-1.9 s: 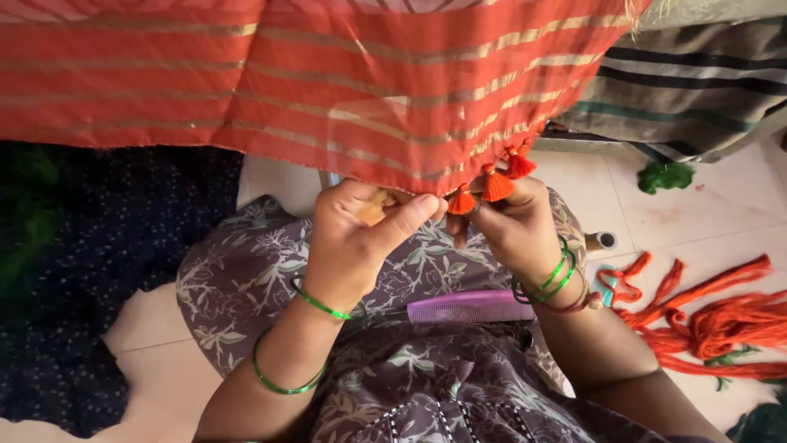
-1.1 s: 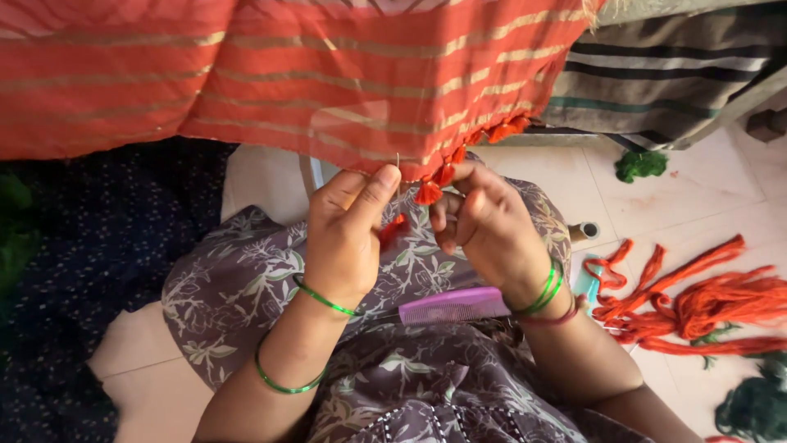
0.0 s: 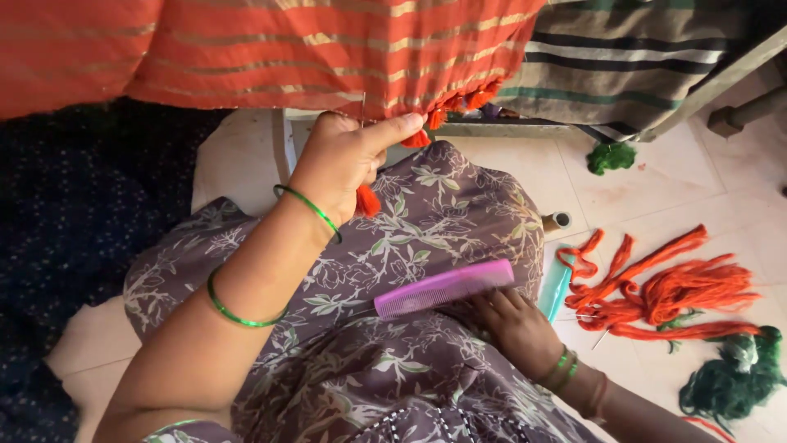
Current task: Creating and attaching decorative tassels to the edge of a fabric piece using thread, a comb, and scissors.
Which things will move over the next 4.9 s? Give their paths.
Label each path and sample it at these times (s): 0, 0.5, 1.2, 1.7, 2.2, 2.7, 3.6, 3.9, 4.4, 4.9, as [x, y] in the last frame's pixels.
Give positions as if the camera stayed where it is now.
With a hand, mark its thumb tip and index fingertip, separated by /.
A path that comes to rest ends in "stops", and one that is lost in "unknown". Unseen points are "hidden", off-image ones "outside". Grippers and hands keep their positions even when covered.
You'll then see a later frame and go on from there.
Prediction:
orange fabric with gold stripes: [271, 52] [280, 42] [284, 38] [281, 36] [275, 35] [284, 25] [280, 36] [278, 32] [280, 26] [306, 27]
black-handled scissors: hidden [534, 311] [553, 192] [549, 195] [444, 305] stops
pink comb: [444, 288] [444, 285] [492, 230] [536, 231] stops
orange thread tassel: [366, 201] [355, 189] [343, 190] [340, 190] [373, 174] [387, 196] [410, 165] [415, 131] [394, 158] [407, 153]
thin metal crochet hook: [364, 108] [375, 90] [378, 96] [375, 94] [372, 131] [405, 120] [474, 97] [494, 88] hidden hidden
left hand: [413, 122]/[409, 133] [423, 117]/[414, 127] [425, 133]/[425, 119] [420, 131]/[420, 113] [347, 79]/[382, 96] [386, 131]/[409, 157] [396, 138]/[424, 151] [392, 137]/[414, 152] [388, 159]/[406, 163] [373, 140]/[360, 115]
right hand: [482, 330]/[473, 297] [575, 326]/[536, 302] [603, 244]/[593, 216] [589, 245]/[588, 215] [486, 317]/[479, 314] [413, 144]/[411, 118] [472, 91]/[476, 95] [494, 84]/[512, 79] [391, 239]/[397, 229] [428, 133]/[415, 130]

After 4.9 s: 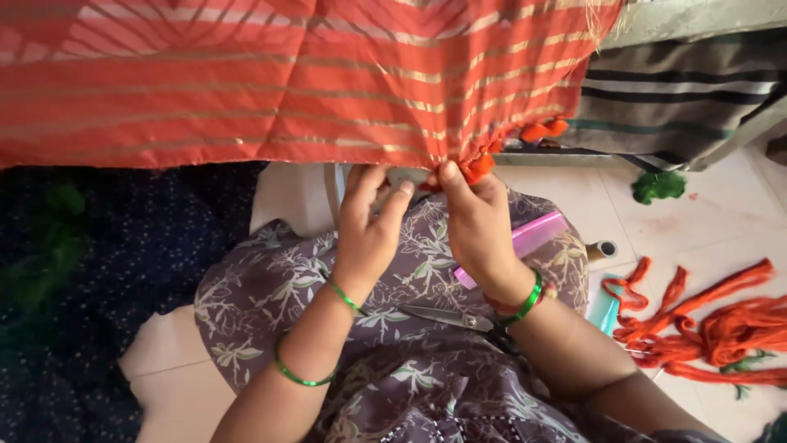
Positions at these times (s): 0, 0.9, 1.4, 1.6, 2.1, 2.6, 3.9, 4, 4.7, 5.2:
orange fabric with gold stripes: [344, 86] [344, 88] [333, 87] [330, 85] [334, 88] [315, 107] [321, 111] [319, 107] [310, 105] [391, 147]
orange thread tassel: [432, 185] [449, 182] [441, 177] [441, 175] [441, 175] [423, 190] [431, 195] [429, 188] [419, 192] [412, 187]
left hand: [400, 176]/[389, 155] [426, 191]/[430, 190] [424, 184]/[427, 183] [423, 186]/[424, 187] [424, 182]/[425, 182] [407, 180]/[418, 177] [424, 186]/[429, 189] [421, 186]/[427, 190] [404, 179]/[418, 179] [398, 179]/[411, 180]
right hand: [450, 166]/[438, 164] [435, 196]/[416, 207] [656, 43]/[645, 37] [610, 23]/[619, 20] [636, 9]/[615, 1] [476, 250]/[472, 248] [463, 215]/[467, 215] [438, 230]/[427, 209] [477, 254]/[467, 248] [477, 211]/[471, 205]

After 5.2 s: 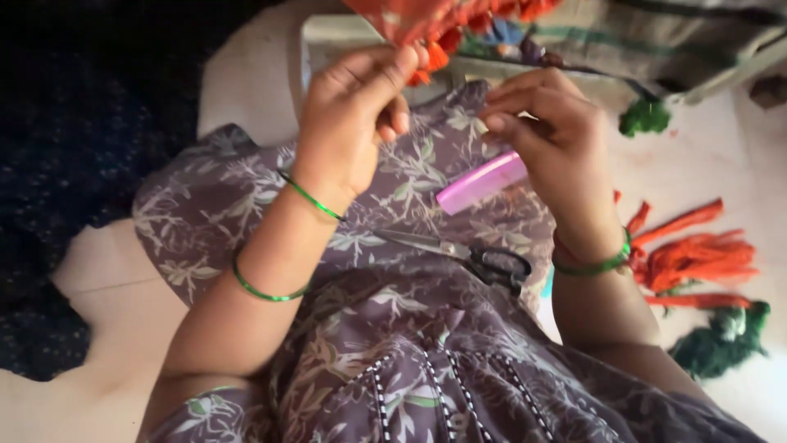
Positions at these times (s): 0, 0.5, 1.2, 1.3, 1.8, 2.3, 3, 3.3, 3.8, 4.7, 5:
orange fabric with gold stripes: [400, 15] [399, 39] outside outside outside outside outside outside outside outside outside
orange thread tassel: [419, 76] [416, 80] [424, 79] [423, 78] [436, 98] [435, 93] [453, 83] [464, 101] [420, 62] [431, 81] [412, 74]
thin gold thread: hidden hidden [488, 141] [425, 109] hidden hidden hidden hidden hidden hidden hidden
left hand: [405, 62]/[419, 67] [408, 74]/[408, 84] [399, 67]/[413, 61] [398, 67]/[411, 59] [422, 79]/[433, 86] [421, 76]/[431, 85] [435, 83]/[435, 99] [450, 107]/[460, 104] [409, 78]/[418, 67] [422, 97]/[429, 91] [404, 84]/[406, 81]
right hand: [494, 117]/[489, 109] [427, 222]/[408, 218] [511, 144]/[500, 148] [561, 139]/[552, 152] [639, 110]/[629, 113] [469, 185]/[455, 121] [485, 165]/[476, 137] [487, 74]/[467, 60] [422, 46]/[415, 18] [445, 102]/[445, 71] [498, 89]/[510, 58]

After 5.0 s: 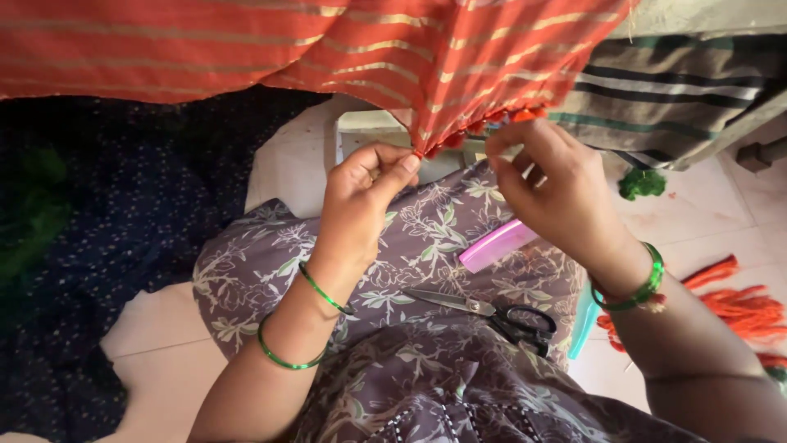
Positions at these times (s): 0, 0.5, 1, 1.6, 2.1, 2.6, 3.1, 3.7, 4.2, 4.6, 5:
orange fabric with gold stripes: [344, 47] [346, 48] [368, 42] [351, 44] [365, 44] [348, 54] [347, 54] [349, 60] [339, 58] [332, 55] [329, 53]
orange thread tassel: [418, 155] [427, 157] [425, 162] [423, 168] [429, 165] [434, 162] [427, 160] [433, 165] [428, 155] [419, 160] [416, 150]
left hand: [411, 163]/[414, 160] [419, 165]/[423, 159] [435, 163]/[447, 148] [415, 179]/[417, 165] [424, 174]/[432, 160] [431, 173]/[424, 166] [428, 177]/[418, 173] [430, 162]/[431, 158] [430, 175]/[420, 173] [427, 177]/[422, 168] [418, 169]/[412, 167]
right hand: [488, 164]/[493, 141] [472, 186]/[472, 182] [436, 133]/[436, 124] [480, 192]/[453, 180] [438, 143]/[421, 133] [443, 159]/[438, 161] [437, 162]/[437, 164] [440, 162]/[448, 163] [435, 156]/[443, 149] [450, 183]/[449, 177] [506, 285]/[524, 280]

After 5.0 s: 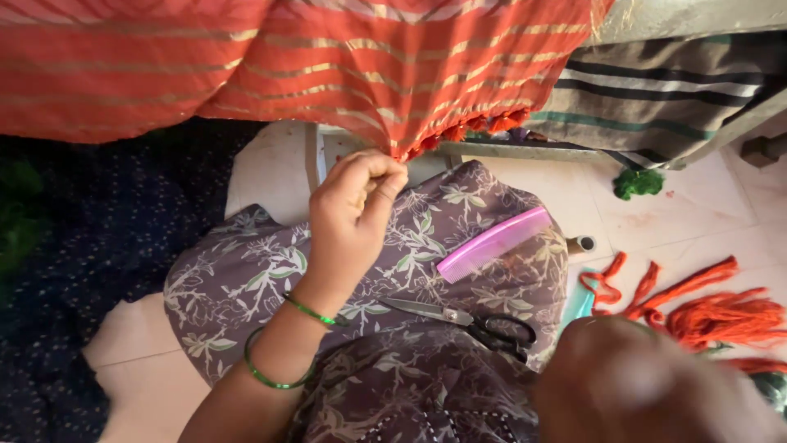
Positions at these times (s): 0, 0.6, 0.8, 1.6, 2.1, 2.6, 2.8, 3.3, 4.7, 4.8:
orange fabric with gold stripes: [307, 62] [313, 64] [306, 67] [320, 70] [320, 71] [319, 73] [316, 72] [318, 66] [317, 75] [319, 74]
orange thread tassel: [400, 159] hidden hidden [410, 179] [415, 178] [418, 191] [413, 193] [415, 187] [422, 177] [425, 176]
left hand: [402, 178]/[396, 176] [389, 185]/[391, 180] [387, 188]/[388, 187] [414, 206]/[413, 202] [402, 190]/[430, 173] [397, 188]/[425, 150] [391, 193]/[398, 178] [398, 177]/[389, 184] [429, 205]/[422, 197] [424, 200]/[417, 191]
right hand: [488, 301]/[507, 295] [406, 183]/[392, 135] [404, 197]/[387, 184] [431, 156]/[432, 155] [431, 196]/[432, 188] [431, 198]/[432, 186] [441, 191]/[442, 181] [469, 198]/[437, 186] [440, 201]/[437, 189] [444, 188]/[442, 186]

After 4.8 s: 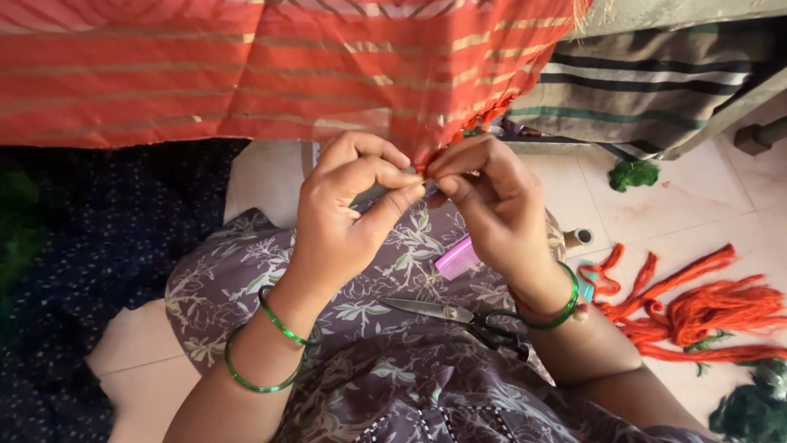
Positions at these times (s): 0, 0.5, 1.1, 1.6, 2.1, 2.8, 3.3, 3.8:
orange fabric with gold stripes: [314, 69] [311, 68] [303, 77] [289, 89] [284, 83] stops
black-handled scissors: [459, 315] [459, 315] [464, 321] [513, 294] [476, 238] [524, 192] [520, 173] [506, 180]
orange thread tassel: [421, 169] [411, 169] [390, 161] [386, 143] [376, 153] [377, 150] [375, 147] [386, 164]
thin gold thread: hidden [418, 178] [396, 163] [380, 152] [368, 160] [373, 175] [368, 170] [377, 195]
left hand: [420, 192]/[412, 184] [397, 189]/[392, 188] [380, 171]/[377, 174] [369, 158]/[364, 163] [354, 164]/[349, 169] [372, 199]/[380, 189] [362, 191]/[368, 193] [373, 210]/[375, 208]
right hand: [441, 181]/[439, 178] [439, 188]/[441, 184] [521, 375]/[503, 335] [534, 350]/[536, 334] [516, 294]/[515, 289] [562, 244]/[587, 206] [582, 215]/[596, 188] [576, 218]/[587, 192]

